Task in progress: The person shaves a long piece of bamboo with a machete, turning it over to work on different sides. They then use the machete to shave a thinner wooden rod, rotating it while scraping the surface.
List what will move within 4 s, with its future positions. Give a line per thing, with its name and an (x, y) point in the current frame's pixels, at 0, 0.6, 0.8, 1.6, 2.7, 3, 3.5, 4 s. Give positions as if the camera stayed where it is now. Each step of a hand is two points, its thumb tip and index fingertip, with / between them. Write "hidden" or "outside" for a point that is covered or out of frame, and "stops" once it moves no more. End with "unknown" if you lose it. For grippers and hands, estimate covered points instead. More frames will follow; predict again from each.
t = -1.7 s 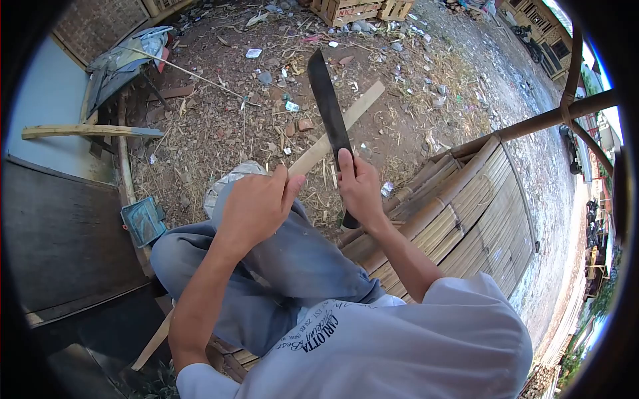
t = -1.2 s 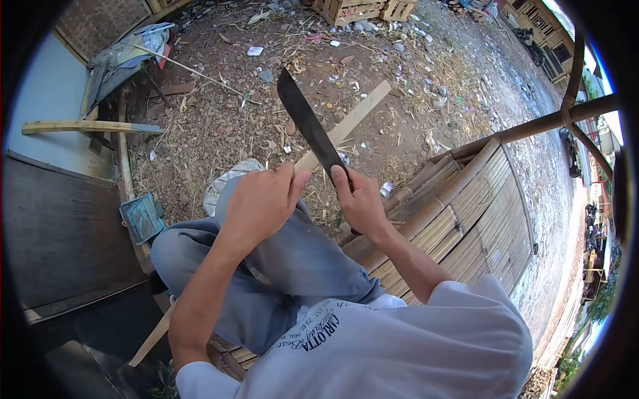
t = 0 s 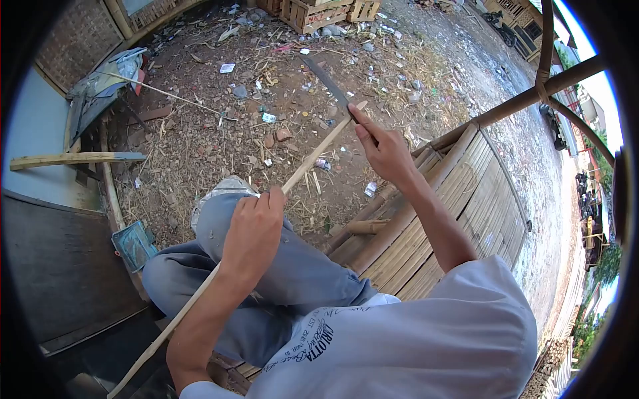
long flat bamboo strip: (290, 185) (292, 193) (291, 186) (289, 188) (294, 192) (294, 195) (292, 185) (289, 168)
dark-bladed machete: (344, 103) (356, 135) (396, 127) (340, 121) (321, 147) (395, 103) (317, 141) (380, 76)
left hand: (284, 198)/(275, 194) (296, 200)/(283, 198) (293, 196)/(280, 196) (288, 197)/(275, 208) (302, 196)/(278, 210) (300, 201)/(275, 213) (299, 188)/(277, 210) (288, 171)/(271, 201)
right hand: (358, 128)/(352, 105) (354, 136)/(355, 124) (396, 137)/(390, 131) (353, 156)/(349, 131) (349, 167)/(348, 138) (389, 120)/(395, 103) (334, 169)/(327, 144) (374, 83)/(378, 68)

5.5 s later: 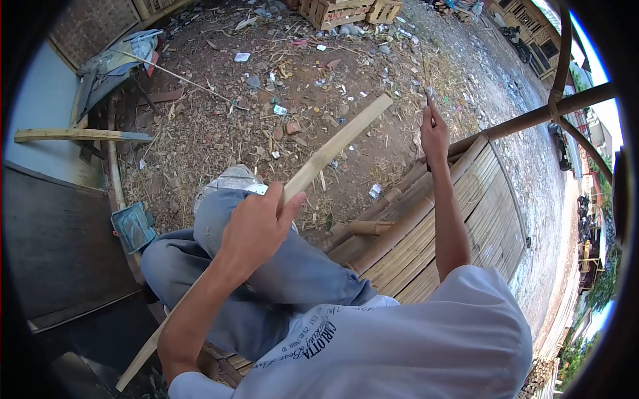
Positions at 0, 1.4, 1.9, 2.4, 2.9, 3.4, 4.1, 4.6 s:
long flat bamboo strip: (295, 187) (289, 186) (299, 182) (302, 185) (307, 185) (285, 176) (289, 167) (291, 170)
dark-bladed machete: (428, 96) (405, 103) (379, 96) (407, 96) (419, 107) (331, 116) (300, 136) (358, 116)
left hand: (299, 194)/(277, 206) (291, 196)/(278, 200) (300, 191)/(283, 201) (302, 194)/(283, 205) (300, 189)/(284, 209) (298, 172)/(282, 199) (288, 176)/(270, 186) (288, 176)/(271, 188)
right hand: (419, 105)/(425, 91) (408, 121)/(408, 106) (384, 122)/(384, 101) (406, 115)/(408, 97) (418, 123)/(418, 109) (344, 164)/(343, 129) (318, 172)/(310, 143) (356, 140)/(346, 132)

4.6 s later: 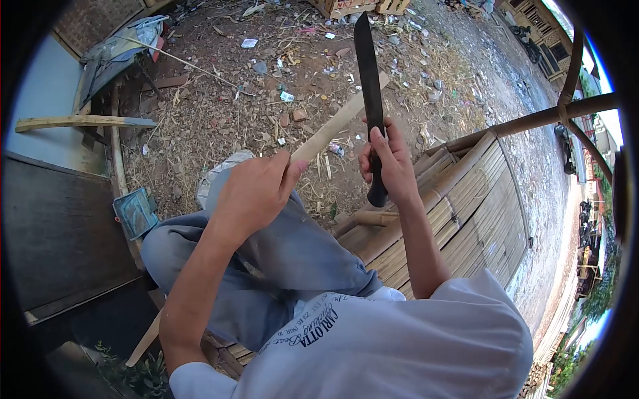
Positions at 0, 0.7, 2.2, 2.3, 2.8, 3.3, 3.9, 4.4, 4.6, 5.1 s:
dark-bladed machete: (373, 103) (346, 125) (359, 118) (343, 127) (345, 125) (339, 125) (353, 116) (352, 118) (347, 122) (338, 125)
right hand: (371, 127)/(359, 118) (348, 139)/(350, 160) (357, 129)/(354, 154) (347, 137)/(343, 163) (353, 132)/(348, 156) (338, 141)/(342, 163) (348, 130)/(348, 153) (344, 138)/(347, 159) (347, 135)/(355, 157) (347, 134)/(348, 159)

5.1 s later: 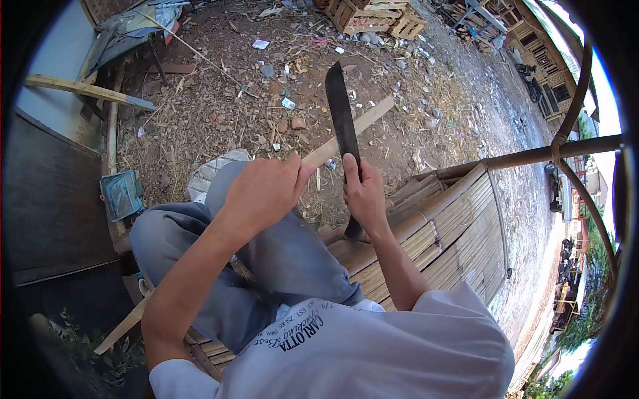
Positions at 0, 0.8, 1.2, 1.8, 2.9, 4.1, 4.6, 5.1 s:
dark-bladed machete: (345, 138) (350, 137) (371, 125) (327, 144) (339, 132) (337, 134) (364, 114) (327, 150)
right hand: (353, 147)/(349, 172) (358, 144)/(354, 168) (364, 137)/(356, 160) (331, 158)/(332, 180) (347, 139)/(345, 163) (339, 142)/(347, 161) (362, 128)/(362, 142) (336, 176)/(333, 149)

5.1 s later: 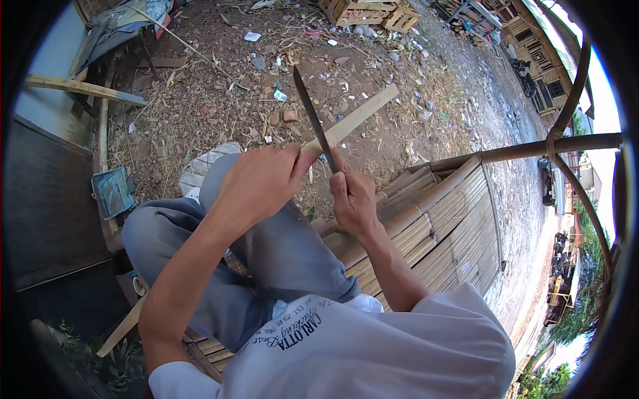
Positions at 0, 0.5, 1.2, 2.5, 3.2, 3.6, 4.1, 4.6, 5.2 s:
long flat bamboo strip: (310, 150) (310, 150) (309, 153) (291, 172) (192, 233) (181, 212) (163, 222) (165, 224) (173, 219)
dark-bladed machete: (323, 142) (323, 132) (334, 132) (350, 124) (378, 76) (347, 136) (367, 133) (224, 212) (198, 231)
left hand: (309, 154)/(288, 166) (308, 155)/(286, 166) (306, 160)/(284, 167) (291, 186)/(280, 162) (133, 272)/(128, 274) (143, 241)/(133, 233) (123, 268)/(110, 267) (120, 266)/(106, 261) (102, 263)/(110, 280)
right hand: (332, 169)/(329, 141) (330, 160)/(330, 125) (348, 153)/(349, 125) (309, 150)/(332, 107) (341, 108)/(353, 86) (330, 119)/(347, 95) (342, 138)/(357, 111) (230, 222)/(214, 214) (204, 254)/(214, 279)

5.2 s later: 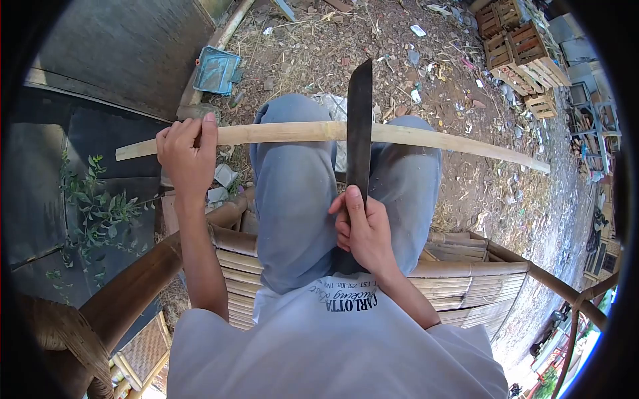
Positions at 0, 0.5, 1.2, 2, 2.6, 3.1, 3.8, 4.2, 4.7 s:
long flat bamboo strip: (332, 131) (333, 134) (353, 148) (352, 147) (366, 145) (357, 149) (362, 148) stops
dark-bladed machete: (358, 160) (381, 153) (389, 161) (379, 159) (347, 165) (388, 162) (398, 168) (387, 162) (386, 155)
left hand: (213, 111)/(203, 135) (227, 113)/(218, 136) (210, 115)/(202, 139) (240, 111)/(232, 136) (251, 116)/(242, 137) (233, 114)/(222, 138) (339, 160)/(342, 132) (342, 160)/(342, 132) (350, 160)/(340, 133)
right hand: (351, 182)/(334, 210) (374, 166)/(355, 193) (378, 178)/(366, 187) (364, 172)/(354, 185) (335, 183)/(336, 188) (370, 176)/(360, 188) (381, 183)/(360, 192) (377, 179)/(358, 191) (377, 170)/(360, 184)

